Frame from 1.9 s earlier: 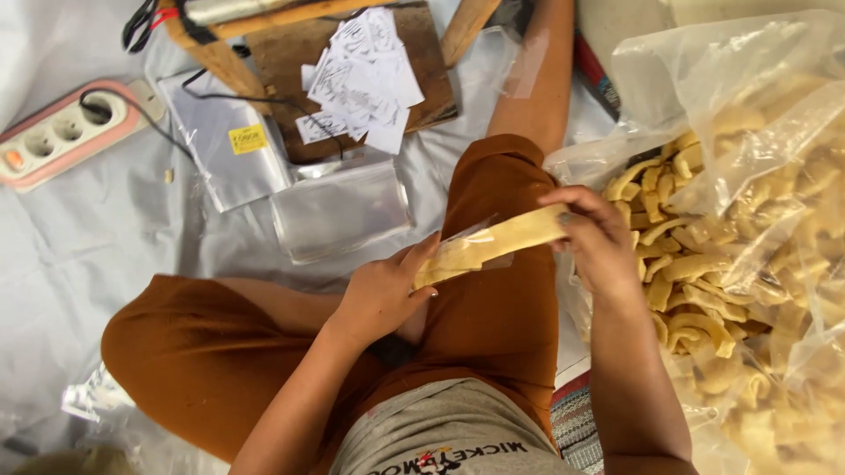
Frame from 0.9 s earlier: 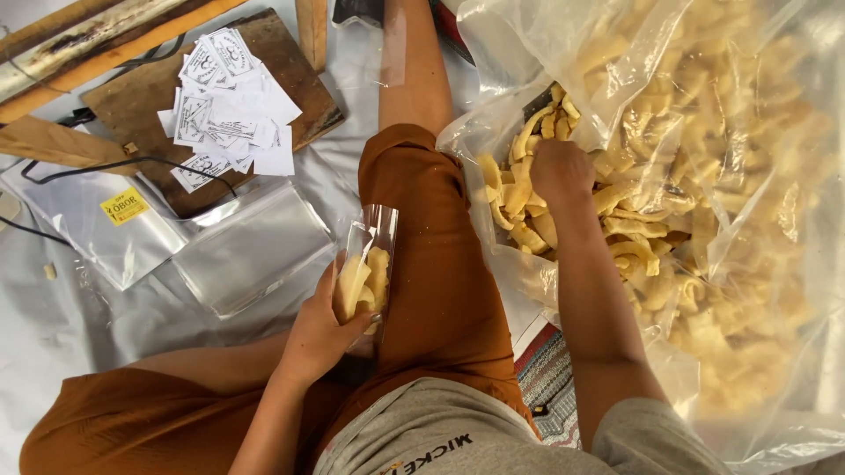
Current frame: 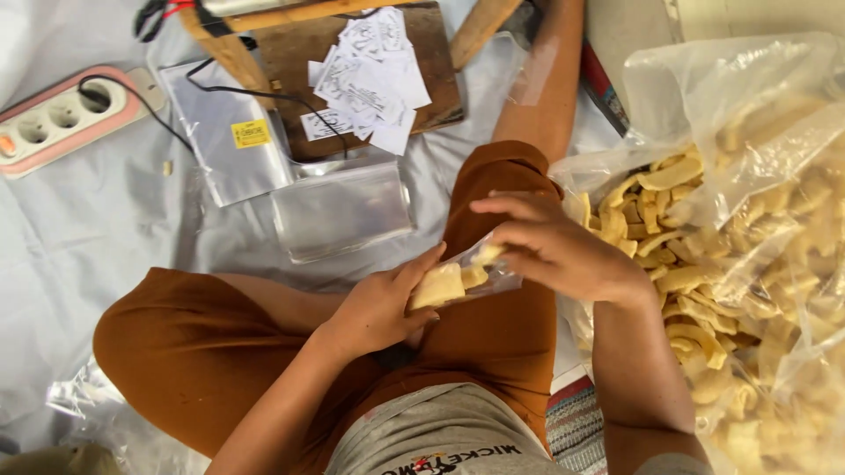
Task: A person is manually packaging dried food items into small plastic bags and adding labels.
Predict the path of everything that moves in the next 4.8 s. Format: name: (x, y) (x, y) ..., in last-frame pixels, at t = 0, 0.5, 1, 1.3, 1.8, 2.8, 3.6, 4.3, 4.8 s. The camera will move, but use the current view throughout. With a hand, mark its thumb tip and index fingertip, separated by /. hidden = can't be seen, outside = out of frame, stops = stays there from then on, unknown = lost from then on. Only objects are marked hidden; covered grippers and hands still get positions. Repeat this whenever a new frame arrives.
small clear plastic bag: (456, 280) (244, 234) (217, 221) (219, 218) (242, 220) (260, 216) (342, 244) (390, 279) (386, 297)
white printed paper label: hidden hidden hidden hidden (375, 73) (371, 91) (332, 210) (396, 300) (402, 334)
small yellow cracker piece: (487, 253) (252, 215) hidden hidden hidden hidden hidden hidden hidden
left hand: (432, 317)/(441, 245) (277, 254)/(198, 213) (243, 243)/(171, 204) (242, 237)/(181, 199) (268, 248)/(205, 201) (294, 242)/(220, 194) (349, 290)/(333, 224) (377, 315)/(355, 239) (386, 361)/(364, 349)
right hand: (501, 259)/(494, 251) (400, 120)/(387, 83) (347, 27)/(388, 18) (375, 35)/(396, 50) (376, 95)/(391, 74) (389, 112)/(386, 59) (355, 191)/(339, 195) (457, 237)/(436, 221) (442, 346)/(448, 331)

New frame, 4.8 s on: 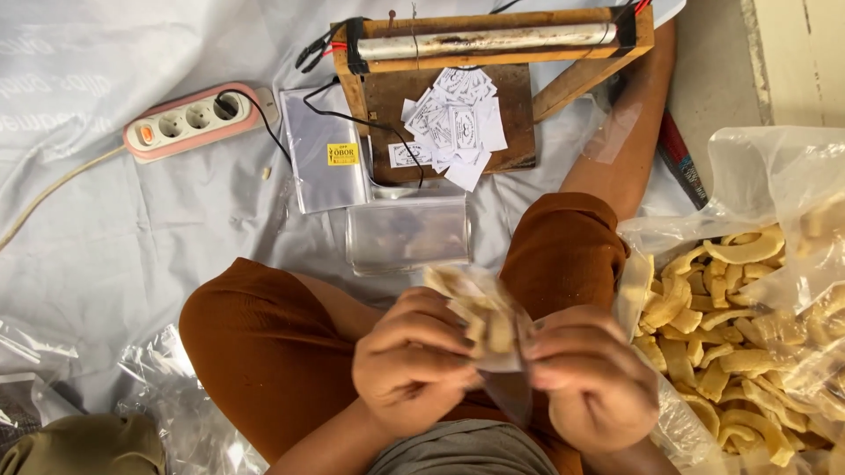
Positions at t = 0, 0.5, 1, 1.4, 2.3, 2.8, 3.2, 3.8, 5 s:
small clear plastic bag: (486, 323) (488, 275) (489, 214) (495, 132) (494, 122) (474, 168) (472, 257) (140, 226) hidden
white printed paper label: (498, 360) (493, 274) (490, 219) (491, 132) (490, 118) (481, 193) (473, 264) (145, 231) hidden
left hand: (486, 381)/(471, 366) (457, 277)/(469, 262) (455, 177)/(452, 175) (446, 79)/(448, 84) (444, 72)/(444, 71) (460, 159)/(455, 165) (397, 224)/(398, 225) (157, 272)/(178, 250) (472, 274)/(473, 276)
right hand: (528, 380)/(537, 367) (522, 275)/(518, 254) (548, 163)/(557, 178) (553, 70)/(562, 87) (551, 56)/(557, 80) (492, 157)/(481, 152) (474, 300)/(503, 220) (497, 275)/(503, 225) (485, 291)/(483, 272)

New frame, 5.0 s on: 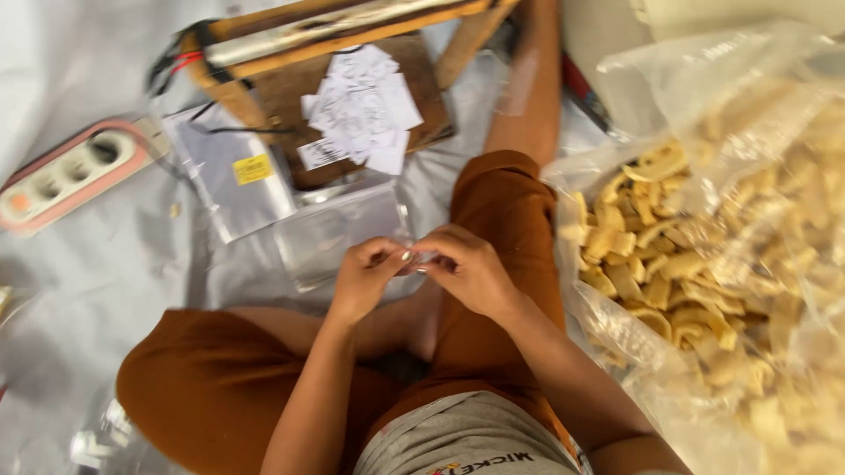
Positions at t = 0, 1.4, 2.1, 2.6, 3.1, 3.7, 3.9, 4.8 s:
small clear plastic bag: (412, 264) (440, 300) (437, 313) (422, 322) (434, 329) (452, 311) (423, 307) (468, 268)
bunch of yellow crackers: hidden hidden (476, 234) (437, 270) (437, 278) (444, 293) (421, 314) (455, 288)
left hand: (407, 253)/(409, 256) (426, 270)/(425, 274) (434, 286)/(432, 287) (429, 296)/(431, 298) (437, 303)/(439, 302) (428, 286)/(429, 284) (434, 293)/(423, 252) (439, 318)/(459, 271)
right hand: (420, 267)/(412, 250) (643, 228)/(659, 204) (484, 247)/(480, 200) (457, 280)/(427, 262) (448, 287)/(428, 279) (424, 304)/(435, 285) (438, 288)/(447, 293) (631, 201)/(624, 171)

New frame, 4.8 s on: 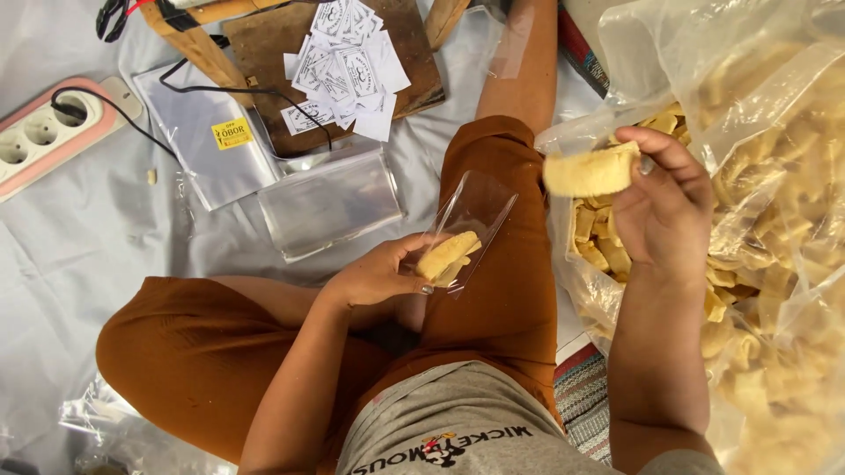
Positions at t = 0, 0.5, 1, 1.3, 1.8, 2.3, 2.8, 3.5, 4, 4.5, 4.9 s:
small clear plastic bag: (462, 237) (447, 242) (454, 240) (444, 242) (453, 291) (430, 244) (422, 239) (437, 248) (436, 250) (452, 264) (440, 272)
bunch of yellow crackers: (448, 257) (437, 257) (439, 269) (446, 268) (444, 326) (437, 275) (432, 272) (437, 283) (440, 283) (441, 299) (440, 306)
curved yellow cracker: (590, 172) (479, 230) (455, 243) (445, 228) (454, 293) (422, 232) (424, 227) (440, 241) (440, 243) (453, 263) (444, 278)
small yellow cracker piece: hidden hidden hidden hidden hidden hidden hidden hidden hidden (622, 172) (447, 249)
left hand: (431, 287)/(452, 240) (426, 281)/(442, 232) (424, 280)/(440, 227) (423, 272)/(436, 217) (439, 333)/(470, 272) (416, 259)/(430, 204) (413, 262)/(425, 203) (426, 272)/(431, 216) (425, 272)/(429, 216) (432, 296)/(447, 235) (438, 307)/(459, 235)
right hand: (635, 165)/(629, 132) (503, 203)/(483, 202) (496, 198)/(474, 209) (499, 183)/(466, 199) (602, 173)/(601, 165) (611, 189)/(611, 185) (666, 127)/(659, 98) (601, 232)/(588, 219) (582, 232)/(578, 210) (627, 191)/(634, 184) (462, 248)/(447, 249)

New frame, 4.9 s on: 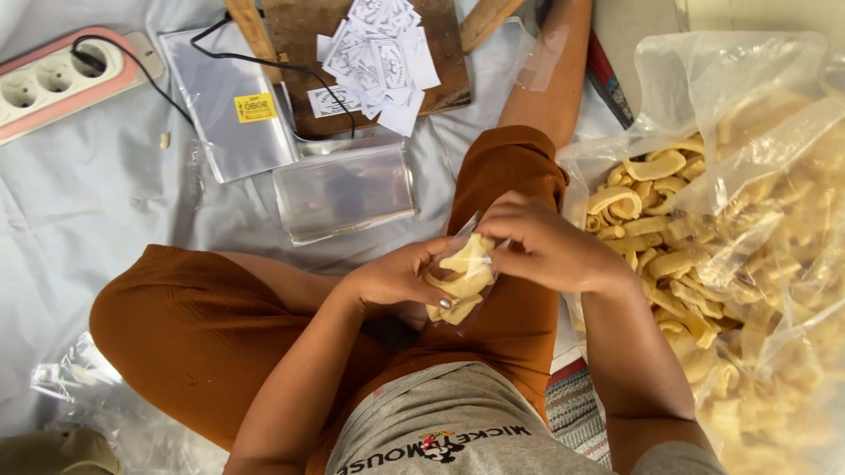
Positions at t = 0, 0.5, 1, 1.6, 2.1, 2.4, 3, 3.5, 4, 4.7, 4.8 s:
small clear plastic bag: (461, 273) (327, 194) (314, 166) (313, 173) (318, 174) (320, 174) (319, 174) (321, 175) (325, 180) (353, 201) (355, 202)
white printed paper label: hidden hidden (388, 54) (382, 79) (377, 79) (380, 76) (379, 69) (404, 65) (411, 70) (391, 98) (357, 153)
left hand: (454, 308)/(480, 239) (345, 242)/(314, 157) (334, 205)/(300, 132) (335, 217)/(303, 144) (336, 215)/(303, 141) (339, 217)/(307, 143) (340, 216)/(307, 142) (339, 217)/(307, 143) (344, 219)/(313, 149) (357, 235)/(349, 166) (361, 236)/(351, 167)
right hand: (488, 252)/(472, 251) (414, 92)/(412, 78) (386, 75)/(400, 47) (394, 72)/(389, 62) (392, 71)/(388, 64) (401, 77)/(382, 61) (399, 80)/(385, 42) (410, 67)/(414, 66) (411, 69)/(427, 50) (387, 107)/(397, 95) (379, 156)/(368, 154)

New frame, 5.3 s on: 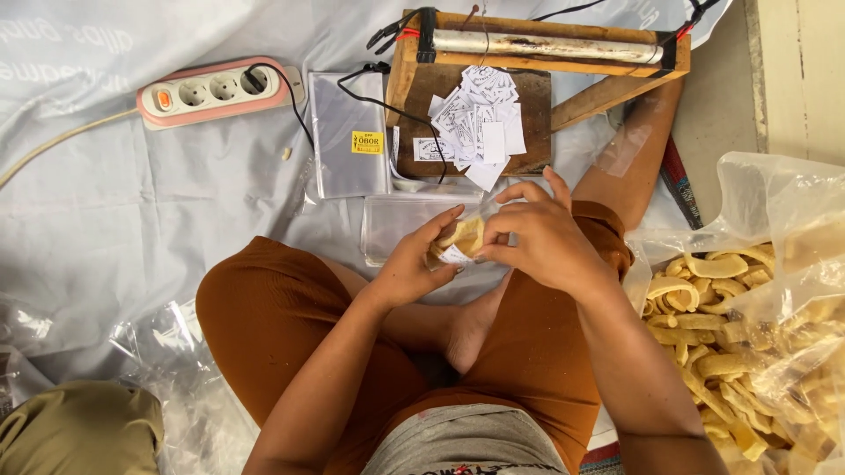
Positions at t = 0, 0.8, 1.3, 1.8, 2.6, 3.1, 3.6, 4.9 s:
small clear plastic bag: (466, 237) (527, 258) (518, 233) (524, 207) (547, 123) (543, 116) (568, 104) (481, 264)
white printed paper label: (456, 255) (540, 295) hidden hidden (543, 122) (541, 114) (558, 128) (474, 256)
left hand: (457, 270)/(463, 204) (520, 312)/(509, 321) (485, 242)/(512, 228) (488, 217)/(489, 216) (501, 72)/(497, 75) (501, 64)/(496, 64) (545, 97)/(533, 100) (505, 260)/(466, 219)
right hand: (483, 254)/(490, 252) (605, 323)/(598, 324) (556, 236)/(548, 230) (556, 209)/(555, 214) (598, 74)/(597, 85) (595, 66)/(591, 74) (605, 97)/(640, 77) (530, 312)/(536, 231)

